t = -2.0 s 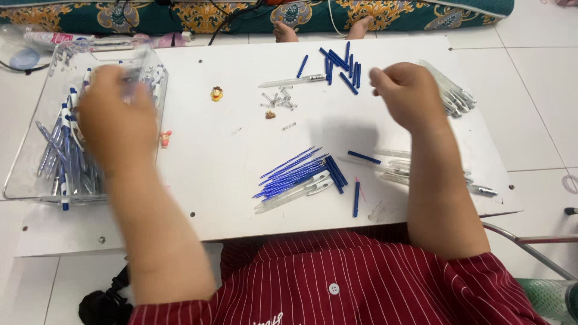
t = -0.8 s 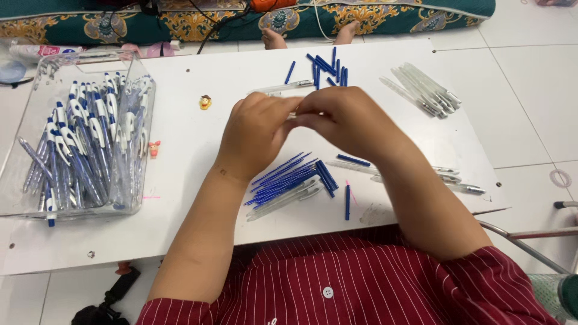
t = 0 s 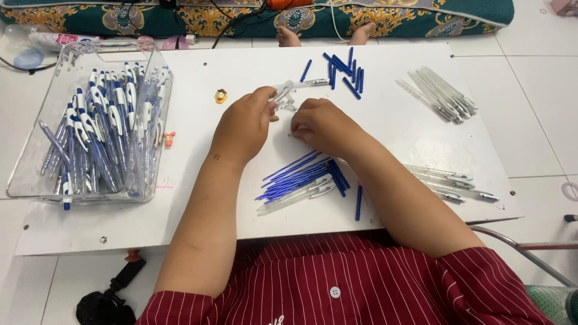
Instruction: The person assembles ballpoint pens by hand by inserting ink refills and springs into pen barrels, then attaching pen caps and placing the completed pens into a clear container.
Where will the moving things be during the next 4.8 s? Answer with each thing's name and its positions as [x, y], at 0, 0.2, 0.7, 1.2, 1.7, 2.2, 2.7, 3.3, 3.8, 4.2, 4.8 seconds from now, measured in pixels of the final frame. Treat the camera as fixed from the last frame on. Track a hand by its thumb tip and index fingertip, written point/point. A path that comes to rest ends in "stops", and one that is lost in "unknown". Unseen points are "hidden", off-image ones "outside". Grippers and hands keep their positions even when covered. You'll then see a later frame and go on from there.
clear pen barrel with white clip: [278, 94] [283, 100] [293, 110] [272, 90] [275, 95] [276, 97] [285, 99] [293, 108] [293, 108] [285, 99] [289, 108]
thin blue ink refill: hidden hidden hidden hidden hidden hidden [362, 59] [327, 81] [329, 79] hidden hidden
thin blue ink refill: [289, 165] [289, 165] [289, 165] [289, 165] [286, 167] [287, 157] [299, 150] stops
blue pen plunger cap: [351, 88] [351, 88] [351, 88] [351, 88] [351, 88] [351, 88] hidden hidden hidden [349, 87] [342, 95]
small metal spring: [293, 135] [297, 125] [312, 99] hidden hidden hidden hidden hidden hidden hidden hidden
left hand: [272, 103]/[275, 94] [274, 105]/[279, 98] [283, 111]/[293, 107] [267, 95]/[275, 93] [269, 102]/[272, 93] [268, 102]/[270, 97] [281, 105]/[287, 100] [290, 112]/[293, 111] [289, 107]/[296, 109] [276, 104]/[282, 103] [283, 107]/[290, 109]
right hand: [296, 131]/[289, 125] [312, 110]/[301, 105] [317, 94]/[309, 90] [320, 115]/[317, 106] [297, 159]/[290, 157] [304, 149]/[298, 147] [347, 74]/[351, 68] [313, 94]/[313, 86] [312, 93]/[312, 85] [351, 80]/[352, 73] [339, 91]/[331, 64]

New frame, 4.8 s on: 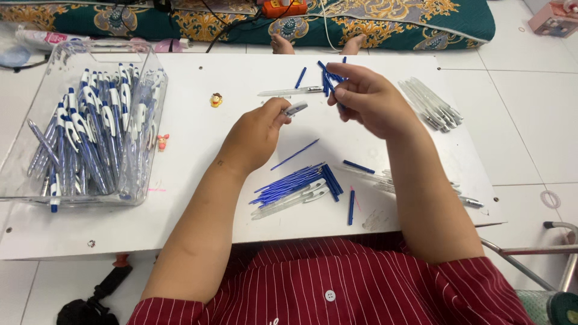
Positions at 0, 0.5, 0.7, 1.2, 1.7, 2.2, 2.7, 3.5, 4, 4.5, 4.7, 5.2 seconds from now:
clear pen barrel with white clip: [287, 112] [292, 115] [291, 115] [295, 117] [295, 118] [297, 119] [294, 118] hidden hidden hidden hidden hidden
clear pen barrel with white clip: [291, 91] [291, 91] [291, 91] [291, 91] [291, 91] [291, 91] [291, 91] [291, 91] [291, 91] [291, 91] [294, 88] [279, 90]
blue pen plunger cap: [339, 101] [330, 93] [330, 93] [323, 98] [319, 101] [319, 103] [317, 104] hidden hidden hidden hidden hidden
blue pen plunger cap: hidden hidden hidden hidden hidden hidden hidden [355, 88] [351, 96] [348, 124] hidden hidden
left hand: [282, 110]/[289, 113] [286, 119]/[292, 119] [286, 119]/[292, 119] [287, 121]/[299, 122] [290, 131]/[301, 109] [290, 130]/[303, 116] [287, 129]/[300, 116] [66, 84]/[46, 64] [278, 111]/[283, 98] [265, 113]/[268, 102] [266, 108]/[267, 94] [276, 101]/[279, 83]
right hand: [336, 96]/[329, 71] [335, 95]/[343, 84] [332, 96]/[341, 85] [324, 95]/[316, 94] [322, 102]/[318, 98] [317, 106]/[315, 101] [320, 101]/[315, 99] [377, 77]/[373, 77] [363, 104]/[366, 101] [348, 116]/[354, 110] [320, 91]/[316, 82] [297, 89]/[293, 88]

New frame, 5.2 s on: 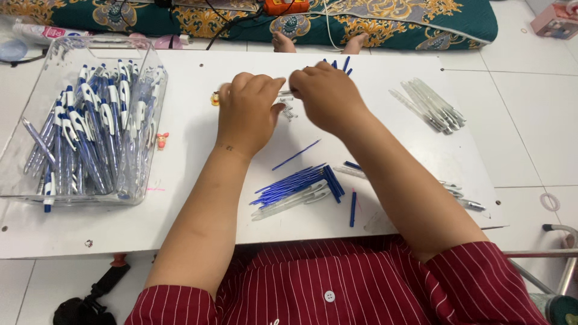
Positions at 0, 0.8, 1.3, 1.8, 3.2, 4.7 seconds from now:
clear pen barrel with white clip: [283, 93] [273, 92] [280, 100] [276, 85] [299, 108] [308, 107]
thin blue ink refill: [296, 154] [296, 154] [296, 154] [296, 154] [354, 81] hidden
blue pen plunger cap: hidden hidden hidden [340, 120] [348, 123] [350, 80]
left hand: [278, 102]/[281, 83] [261, 98]/[266, 93] [273, 101]/[279, 95] [273, 95]/[270, 89] [291, 112]/[296, 110] [296, 114]/[308, 102]
right hand: [300, 90]/[296, 89] [317, 83]/[314, 82] [312, 89]/[307, 89] [345, 121]/[341, 115] [346, 83]/[348, 81] [366, 73]/[363, 68]

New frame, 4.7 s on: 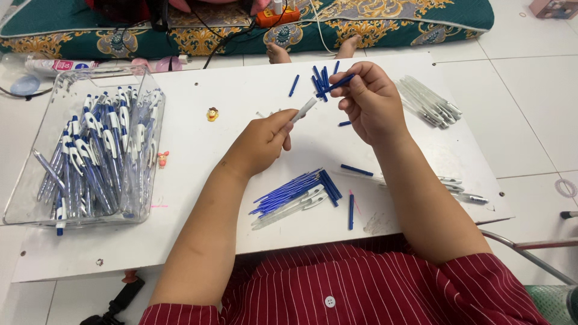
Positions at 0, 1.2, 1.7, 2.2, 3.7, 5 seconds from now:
clear pen barrel with white clip: [297, 116] [299, 125] [300, 129] [300, 126] hidden hidden
clear pen barrel with white clip: hidden hidden hidden hidden [367, 177] [250, 96]
blue pen plunger cap: [337, 85] [324, 105] [320, 113] [323, 109] hidden hidden
left hand: [287, 122]/[299, 110] [290, 129]/[304, 131] [292, 134]/[307, 137] [291, 139]/[306, 136] [159, 104]/[170, 92] [233, 108]/[240, 103]
right hand: [352, 77]/[349, 72] [333, 91]/[328, 98] [322, 106]/[317, 115] [325, 107]/[321, 104] [386, 147]/[383, 138] [285, 104]/[288, 102]

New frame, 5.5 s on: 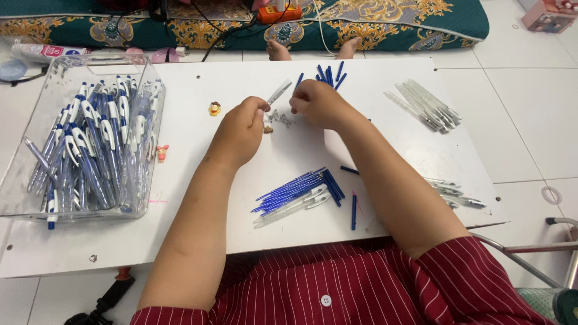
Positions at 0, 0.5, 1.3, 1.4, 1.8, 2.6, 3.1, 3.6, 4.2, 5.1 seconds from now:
clear pen barrel with white clip: [274, 97] [290, 111] [284, 107] [283, 111] [286, 117] [284, 118] [274, 100] [294, 118] [286, 113] [296, 124]
thin blue ink refill: hidden hidden hidden hidden hidden [277, 180] [284, 125] [358, 68] hidden hidden
blue pen plunger cap: [350, 170] [350, 170] [350, 170] [347, 169] [338, 133] [344, 144] [344, 144] [344, 144] [333, 142] [334, 97]
left hand: [257, 109]/[267, 107] [286, 120]/[301, 119] [277, 115]/[289, 115] [277, 117]/[286, 119] [279, 122]/[285, 124] [277, 122]/[282, 121] [265, 109]/[272, 108] [290, 122]/[299, 123] [281, 119]/[287, 121] [291, 132]/[300, 132]
right hand: [294, 102]/[293, 101] [328, 76]/[324, 70] [339, 148]/[337, 139] [351, 170]/[346, 161] [345, 138]/[339, 131] [297, 170]/[292, 167] [307, 128]/[292, 121] [338, 86]/[337, 80] [339, 141]/[332, 130] [346, 87]/[343, 81]

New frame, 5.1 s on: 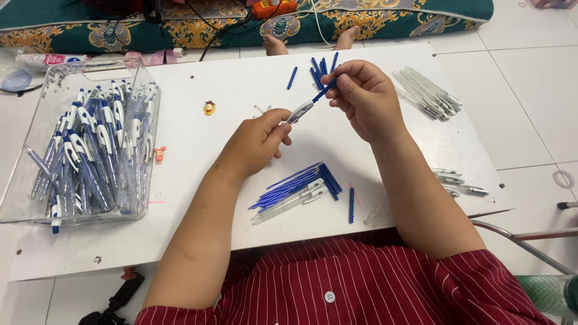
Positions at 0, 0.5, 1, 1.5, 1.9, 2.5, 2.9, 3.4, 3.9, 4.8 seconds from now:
clear pen barrel with white clip: hidden hidden hidden hidden hidden [410, 162] [384, 135] [270, 87] [223, 86] [261, 113]
blue pen plunger cap: [326, 89] [316, 99] [315, 102] hidden hidden hidden hidden hidden hidden hidden
left hand: [286, 127]/[295, 127] [284, 125]/[294, 125] [284, 126]/[293, 126] [50, 133]/[57, 119] [32, 142]/[24, 121] [226, 124]/[239, 118] [250, 127]/[260, 125] [230, 85]/[266, 98] [230, 83]/[231, 81] [263, 114]/[265, 113]
right hand: [339, 78]/[336, 72] [320, 93]/[315, 95] [318, 95]/[313, 97] [373, 72]/[369, 64] [382, 86]/[383, 90] [402, 172]/[398, 164] [374, 145]/[371, 134] [287, 82]/[294, 73] [292, 116]/[287, 109] [307, 124]/[299, 119]

